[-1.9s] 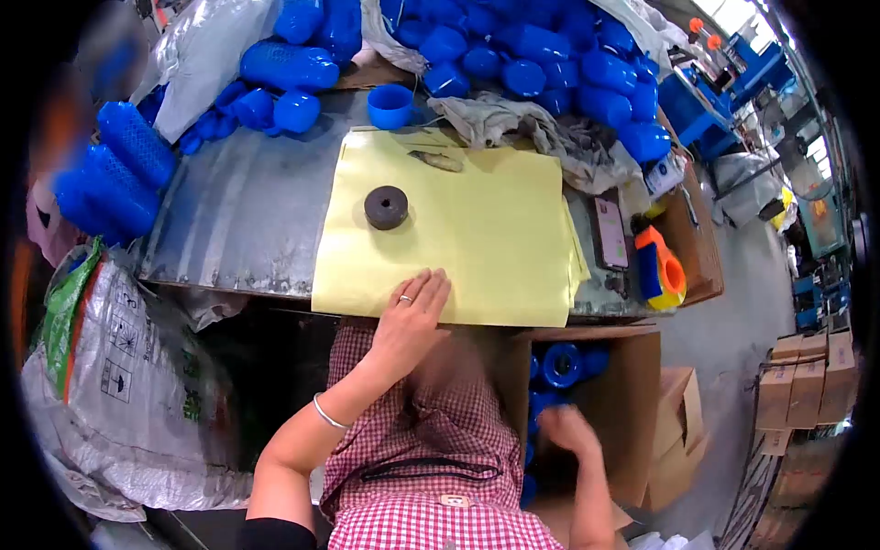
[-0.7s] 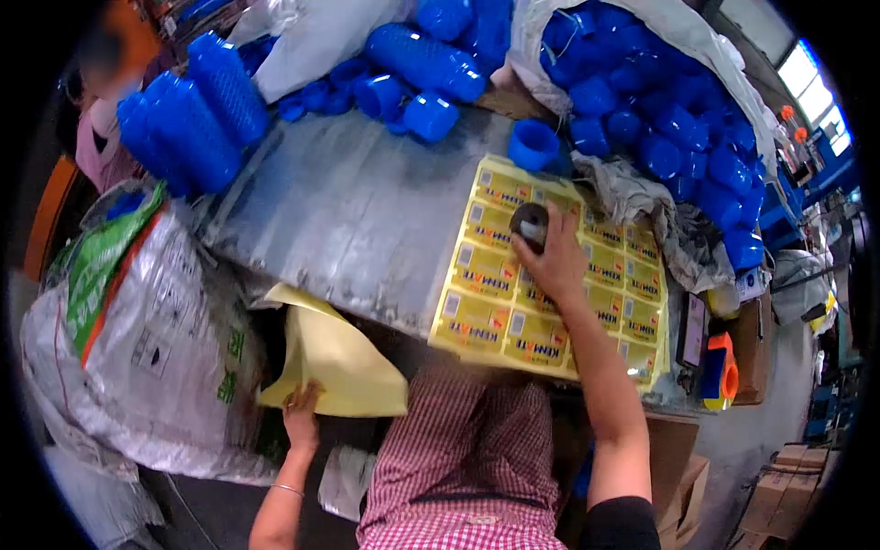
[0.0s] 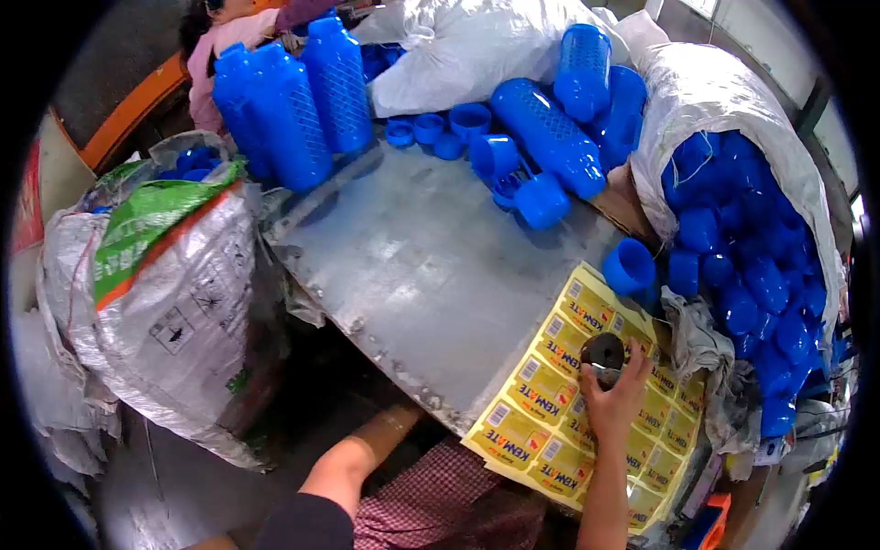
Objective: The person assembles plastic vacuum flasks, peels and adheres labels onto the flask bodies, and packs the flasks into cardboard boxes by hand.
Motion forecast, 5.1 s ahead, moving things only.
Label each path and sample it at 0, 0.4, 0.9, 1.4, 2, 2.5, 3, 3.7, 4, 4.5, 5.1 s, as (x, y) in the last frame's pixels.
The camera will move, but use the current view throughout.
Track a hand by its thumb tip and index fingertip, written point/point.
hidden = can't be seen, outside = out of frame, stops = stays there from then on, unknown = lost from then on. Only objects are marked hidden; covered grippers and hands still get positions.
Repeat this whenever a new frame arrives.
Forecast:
small blade with taped handle: (676, 491) (676, 491) (676, 491) (676, 491) (676, 491) (650, 421) (646, 423) (644, 447) (641, 445) stops
blue vacuum flask: (290, 120) (290, 120) (286, 252) outside outside (519, 525) (519, 525) (519, 525) (509, 531) (445, 521) (456, 521)
blue cup lid: (628, 267) (628, 267) (618, 317) outside outside hidden hidden hidden hidden hidden hidden
yellow KENMATE label: (580, 421) (580, 421) (580, 421) (580, 421) (580, 421) (580, 421) (594, 428) (610, 444) (640, 520) outside (466, 531)
left hand: (399, 381)/(396, 367) (266, 176)/(248, 161) (250, 230)/(267, 216) (506, 547)/(504, 545) outside (570, 474)/(576, 468) (597, 430)/(620, 413) (594, 439)/(619, 438) outside/(508, 543) (395, 520)/(404, 509) (434, 539)/(421, 533)
right hand: (590, 364)/(635, 339) (621, 347)/(655, 332) (626, 331)/(641, 294) outside (645, 521)/(628, 520) (638, 422)/(650, 415) (639, 429)/(647, 428) (652, 459)/(664, 461) (647, 546)/outside outside (491, 548)/(494, 545)

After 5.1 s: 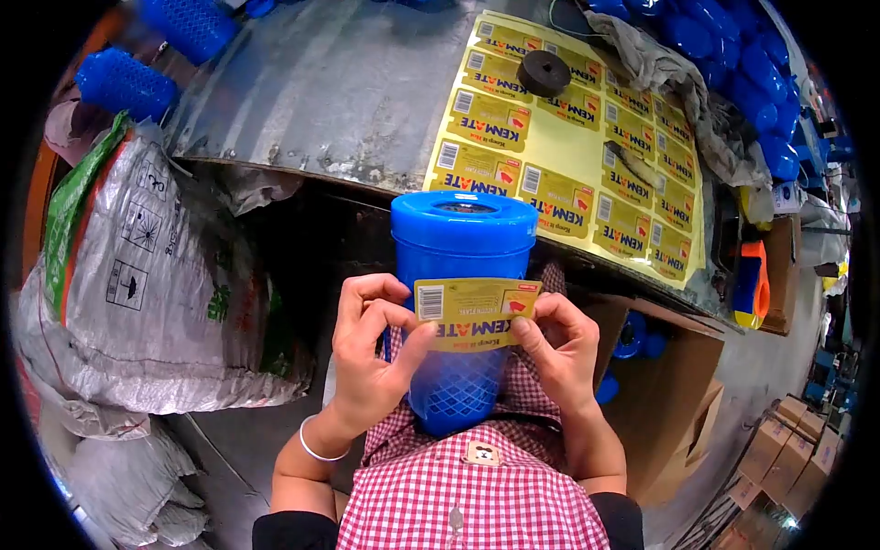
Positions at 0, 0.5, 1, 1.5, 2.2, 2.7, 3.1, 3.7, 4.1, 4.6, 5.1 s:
blue vacuum flask: (462, 309) (454, 310) (441, 296) (474, 322) (587, 441) hidden hidden hidden hidden hidden hidden
blue vacuum flask: (126, 85) (126, 85) (126, 85) (126, 85) (126, 85) (126, 85) (126, 85) (156, 73) (391, 354) (371, 347) (498, 410)
blue cup lid: hidden hidden hidden hidden hidden outside outside outside (362, 11) (408, 70) outside
left hand: (434, 332)/(414, 329) (433, 316)/(382, 295) (485, 367)/(524, 304) (411, 336)/(409, 295) (611, 464)/(604, 459) (526, 318)/(519, 306) (165, 12)/(141, 10) (149, 53)/(100, 64) (352, 447)/(308, 345) (336, 440)/(276, 315) (521, 357)/(535, 289)
right hand: (513, 322)/(516, 319) (500, 317)/(523, 312) (449, 397)/(520, 300) (500, 435)/(563, 334) (590, 449)/(625, 439) (701, 243)/(709, 224) (587, 11)/outside (599, 166)/(598, 119) (391, 85)/(386, 32) (429, 75)/(436, 44) (582, 486)/(587, 395)

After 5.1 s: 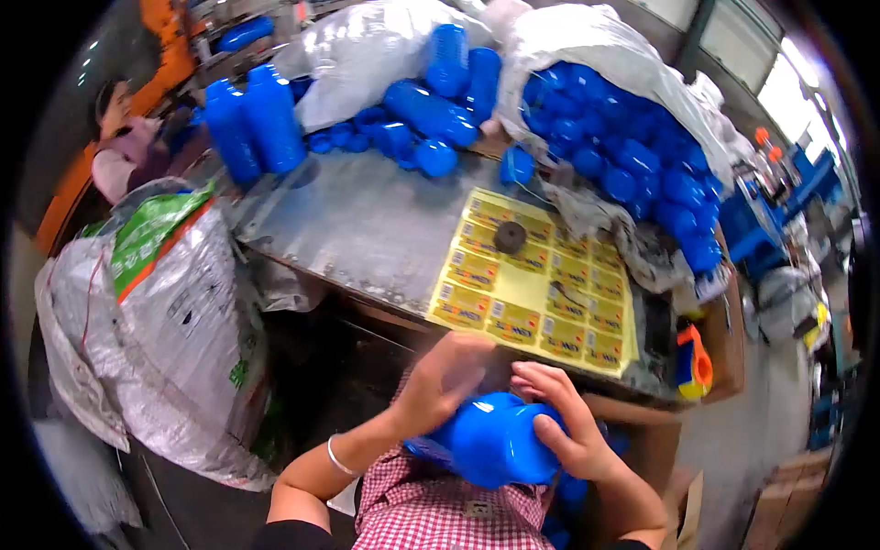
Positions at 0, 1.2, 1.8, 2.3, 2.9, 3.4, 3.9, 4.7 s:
small blade with taped handle: (572, 294) (541, 293) (530, 265) stops
blue vacuum flask: (474, 437) (498, 385) (498, 385) (480, 399) (434, 375) (435, 370) (431, 371) (459, 390)
yellow KENMATE label: (473, 271) (473, 271) (450, 256) (569, 310) (442, 385) (446, 380) (426, 370) hidden
left hand: (485, 379)/(491, 343) (458, 333)/(446, 343) (447, 241)/(452, 231) (436, 387)/(439, 389) (419, 381)/(405, 384) (426, 378)/(406, 379) (424, 379)/(400, 365) (458, 423)/(470, 380)
right hand: (527, 433)/(518, 378) (545, 289)/(550, 283) (540, 257)/(546, 250) (595, 328)/(602, 323) (456, 391)/(461, 387) (460, 381)/(463, 378) (464, 382)/(488, 373) (437, 435)/(469, 385)

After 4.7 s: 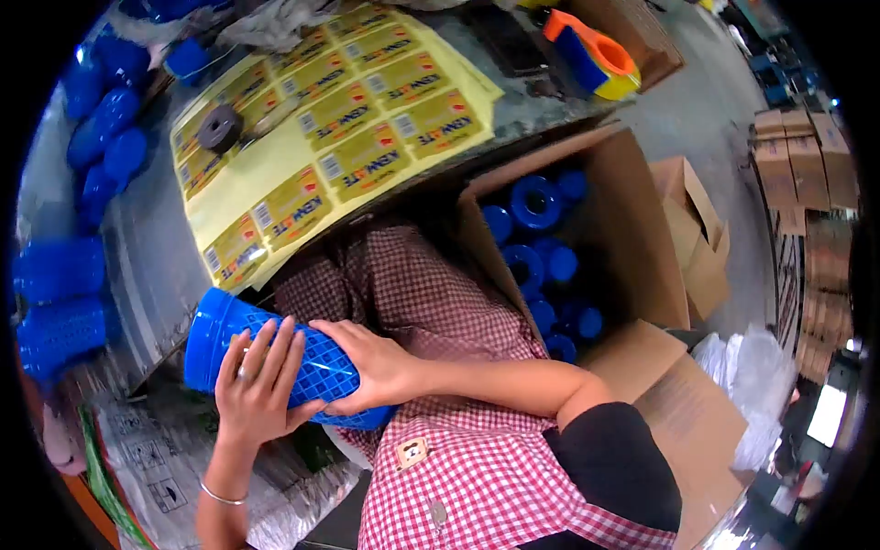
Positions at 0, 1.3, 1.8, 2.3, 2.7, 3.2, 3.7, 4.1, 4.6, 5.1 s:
small blade with taped handle: (272, 117) (272, 117) (272, 117) (272, 117) (272, 117) (272, 117) (272, 117) (272, 117) (272, 117) (259, 132)
blue vacuum flask: (291, 366) (316, 358) (684, 304) (568, 295) (576, 294) stops
blue vacuum flask: (61, 269) (61, 269) (61, 269) (61, 269) (61, 269) (61, 269) (69, 295) (293, 413) (359, 382) (313, 292)
blue cup lid: (187, 60) (187, 60) (187, 60) (187, 60) (187, 60) (183, 68) outside (309, 426) (398, 384) hidden
left hand: (326, 395)/(296, 336) (298, 405)/(294, 379) (541, 367)/(575, 314) (469, 349)/(472, 319) (390, 323)/(378, 293) (61, 252)/(46, 264) (54, 366)/(52, 352) (201, 418)/(231, 372) (304, 397)/(311, 380) (374, 418)/(357, 412)
right hand: (331, 411)/(317, 321) (403, 413)/(364, 320) (728, 313)/(727, 295) (576, 294)/(583, 285) (526, 218)/(527, 201) (187, 58)/(161, 48) (218, 0)/(169, 1) (346, 496)/(240, 524) (373, 438)/(317, 405) (258, 129)/(257, 113)

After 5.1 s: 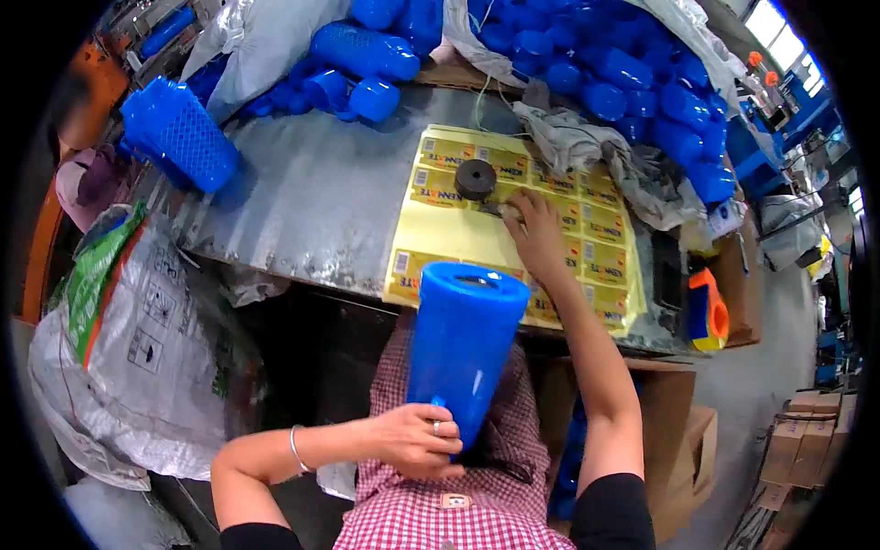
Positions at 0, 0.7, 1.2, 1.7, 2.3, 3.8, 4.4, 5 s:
small blade with taped handle: (500, 210) (477, 243) (495, 230) stops
blue vacuum flask: (461, 351) (497, 349) (487, 379) (410, 384) (417, 381) (530, 354) (596, 451) hidden
yellow KENMATE label: (410, 274) (430, 279) (500, 307) (447, 389) (418, 379) (577, 320) hidden hidden
left hand: (460, 464)/(450, 453) (424, 275)/(424, 262) (466, 408)/(460, 365) (353, 398)/(350, 380) (385, 380)/(367, 384) (516, 405)/(524, 416) (574, 475)/(570, 478) (489, 348)/(487, 340)
right hand: (510, 213)/(515, 200) (479, 238)/(481, 232) (539, 334)/(547, 328) (479, 385)/(485, 377) (444, 373)/(446, 371) (546, 492)/(607, 438) (598, 455)/(625, 447) (707, 201)/(720, 182)

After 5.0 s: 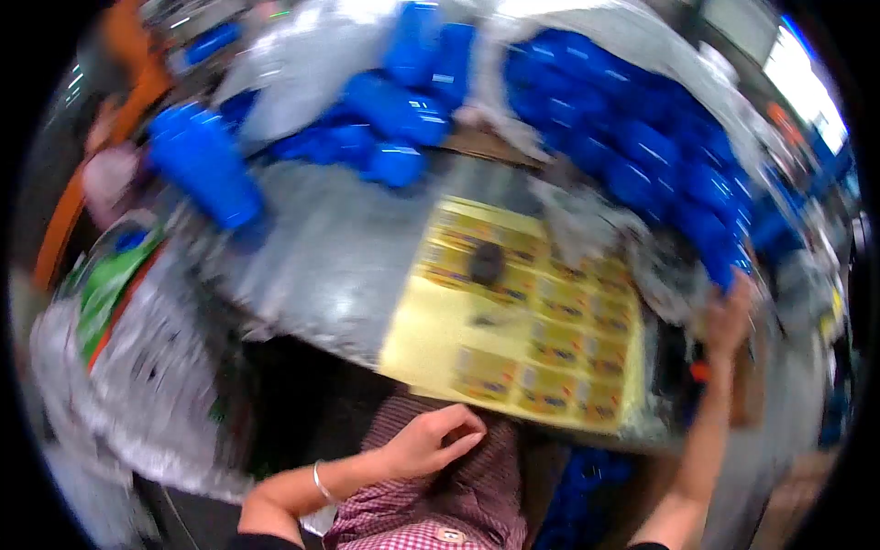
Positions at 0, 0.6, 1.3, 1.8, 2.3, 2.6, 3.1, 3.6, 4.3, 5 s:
small blade with taped handle: (495, 320) (495, 320) (495, 320) (495, 320) (492, 313) (530, 340) (543, 343) stops
blue vacuum flask: (209, 168) (215, 171) (384, 503) (473, 491) (509, 460) (519, 452) (519, 452) (501, 470) (386, 452) (388, 446)
blue cup lid: (727, 264) (728, 256) (546, 429) (551, 489) hidden hidden hidden hidden hidden hidden
yellow KENMATE label: (485, 374) (485, 374) (485, 374) (485, 374) (485, 374) (494, 370) (392, 346) (553, 441) (408, 459) (398, 447)
left hand: (473, 435)/(473, 427) (196, 123)/(169, 114) outside/(345, 487) (464, 540)/(465, 525) (464, 525)/(458, 523) (493, 384)/(502, 358) (394, 321)/(395, 333) (466, 510)/(454, 470) (343, 457)/(340, 451) (367, 448)/(348, 451)
right hand: (717, 291)/(733, 271) (728, 244)/(751, 242) (537, 432)/(555, 370) (549, 472)/(561, 454) (504, 315)/(506, 296) (536, 333)/(537, 327) (565, 378)/(558, 367) (569, 474)/(576, 475) (409, 459)/(416, 453) (409, 449)/(416, 439)

